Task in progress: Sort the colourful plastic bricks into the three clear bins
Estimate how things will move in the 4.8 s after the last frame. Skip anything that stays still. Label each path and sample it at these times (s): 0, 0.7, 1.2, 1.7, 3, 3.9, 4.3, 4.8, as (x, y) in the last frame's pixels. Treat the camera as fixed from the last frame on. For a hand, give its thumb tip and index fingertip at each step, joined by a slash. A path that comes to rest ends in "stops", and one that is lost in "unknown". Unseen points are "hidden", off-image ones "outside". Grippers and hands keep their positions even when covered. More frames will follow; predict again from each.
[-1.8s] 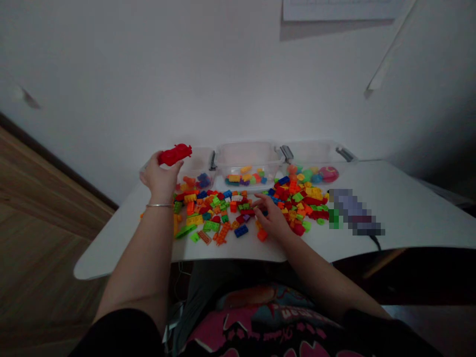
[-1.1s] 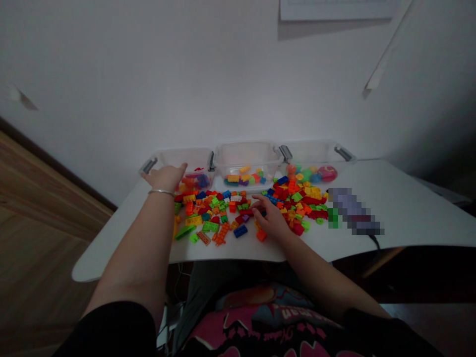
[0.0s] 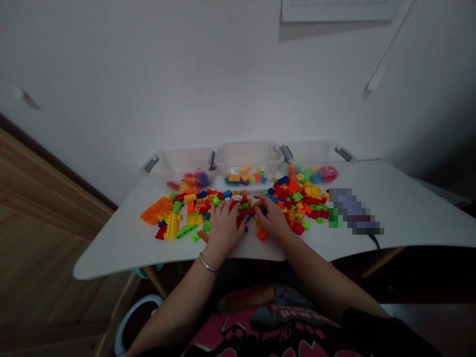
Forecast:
white brick: (237, 197) hidden hidden (247, 201) (274, 170) (257, 180) stops
left hand: (243, 219)/(241, 203) (238, 202)/(242, 195) (233, 200)/(234, 196) (241, 200)/(240, 196) (248, 221)/(241, 207) stops
right hand: (256, 209)/(252, 197) (256, 209)/(251, 198) (255, 209)/(251, 198) (253, 211)/(250, 198) (271, 174)/(273, 170) (258, 156)/(258, 161) (262, 171)/(257, 164) (273, 222)/(267, 217)

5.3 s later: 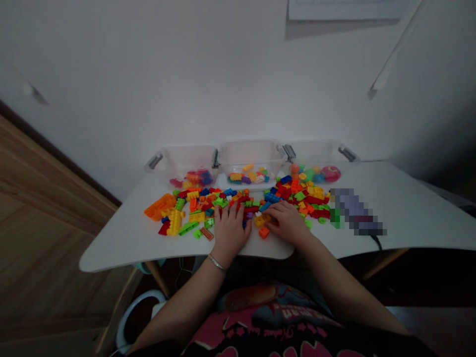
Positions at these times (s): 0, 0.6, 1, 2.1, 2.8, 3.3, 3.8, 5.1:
long yellow brick: (262, 220) (263, 216) (258, 211) (259, 199) (258, 154) (268, 172) stops
right hand: (267, 223)/(263, 215) (268, 220)/(264, 214) (262, 216)/(260, 208) (265, 202)/(260, 195) (263, 155)/(263, 152) (262, 157)/(262, 160) (273, 186)/(272, 185) (272, 196)/(273, 191)

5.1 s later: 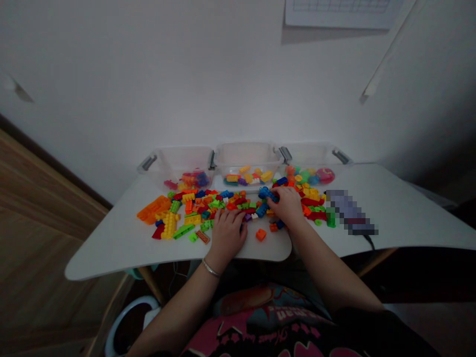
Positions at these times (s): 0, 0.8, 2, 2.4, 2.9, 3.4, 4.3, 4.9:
large blue brick: (269, 194) (250, 213) (201, 168) (189, 160) (189, 163) (189, 167) (190, 175) (190, 175)
left hand: (245, 224)/(247, 214) (245, 221)/(243, 202) (205, 180)/(189, 168) (193, 164)/(179, 156) (195, 164)/(188, 168) (191, 164)/(195, 166) (262, 238)/(259, 220) (248, 223)/(250, 212)
right hand: (269, 198)/(270, 193) (253, 215)/(251, 208) (257, 213)/(254, 201) (258, 214)/(254, 203) (259, 214)/(253, 205) (259, 214)/(253, 205) (263, 213)/(255, 201) (265, 213)/(256, 200)

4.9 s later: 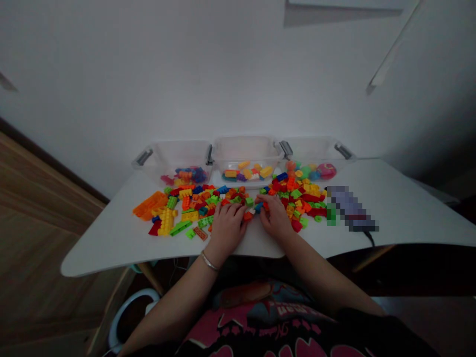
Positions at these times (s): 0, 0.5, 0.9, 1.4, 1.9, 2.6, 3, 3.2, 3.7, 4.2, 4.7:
small lime green brick: hidden hidden hidden hidden hidden (247, 186) (181, 146) (183, 154) hidden hidden hidden
left hand: (246, 220)/(248, 209) (256, 229)/(261, 212) (252, 220)/(253, 209) (257, 210)/(260, 199) (261, 200)/(264, 198) (250, 190)/(250, 184) (185, 150)/(180, 144) (186, 156)/(182, 155) (192, 160)/(188, 163) (226, 197)/(219, 180) (247, 223)/(244, 206)
right hand: (263, 209)/(255, 196) (273, 208)/(266, 194) (270, 207)/(266, 194) (263, 207)/(262, 195) (273, 206)/(271, 190) (268, 206)/(267, 193) (269, 206)/(267, 193) (269, 206)/(267, 192) (269, 205)/(268, 189) (264, 206)/(267, 191) (264, 205)/(263, 196)

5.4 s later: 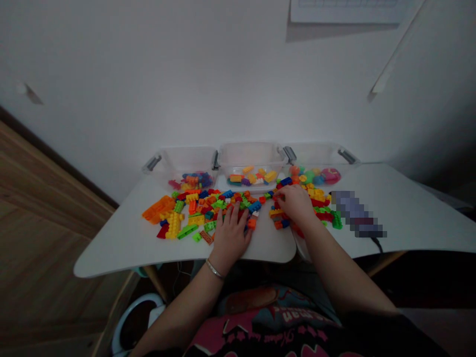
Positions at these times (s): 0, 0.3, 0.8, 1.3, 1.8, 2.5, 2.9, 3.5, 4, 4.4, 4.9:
small light blue brick: hidden hidden (268, 205) (268, 198) (324, 145) hidden hidden hidden hidden hidden hidden
yellow brick: (276, 211) (276, 211) (276, 211) (276, 211) (276, 211) (276, 211) (276, 211) (276, 211) (271, 211) (269, 210) (274, 151)
right hand: (277, 198)/(273, 197) (274, 204)/(270, 205) (270, 206)/(269, 203) (269, 202)/(269, 200) (320, 149)/(322, 146) (308, 161)/(310, 163) (310, 169)/(309, 165) (278, 217)/(273, 212) (274, 213)/(271, 210) (271, 211)/(268, 206) (273, 153)/(276, 154)

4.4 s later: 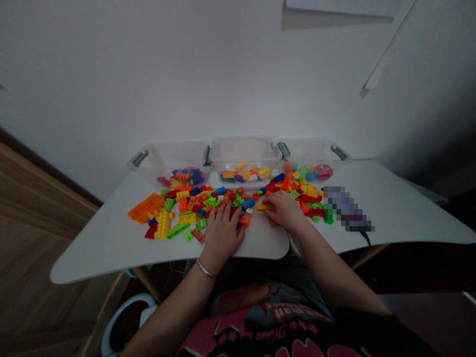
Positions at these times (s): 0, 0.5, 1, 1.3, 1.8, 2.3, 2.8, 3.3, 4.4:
yellow brick: (263, 207) (268, 146) (252, 154) (253, 168) stops
small orange brick: (272, 222) (272, 222) (272, 222) (272, 222) (272, 222) (272, 220) (262, 211) (264, 203) hidden
right hand: (265, 208)/(262, 203) (268, 148)/(270, 150) (257, 153)/(256, 152) (258, 153)/(255, 153) (277, 176)/(273, 174) (271, 223)/(270, 211) (259, 215)/(260, 210) (262, 206)/(259, 201) (302, 159)/(305, 161)

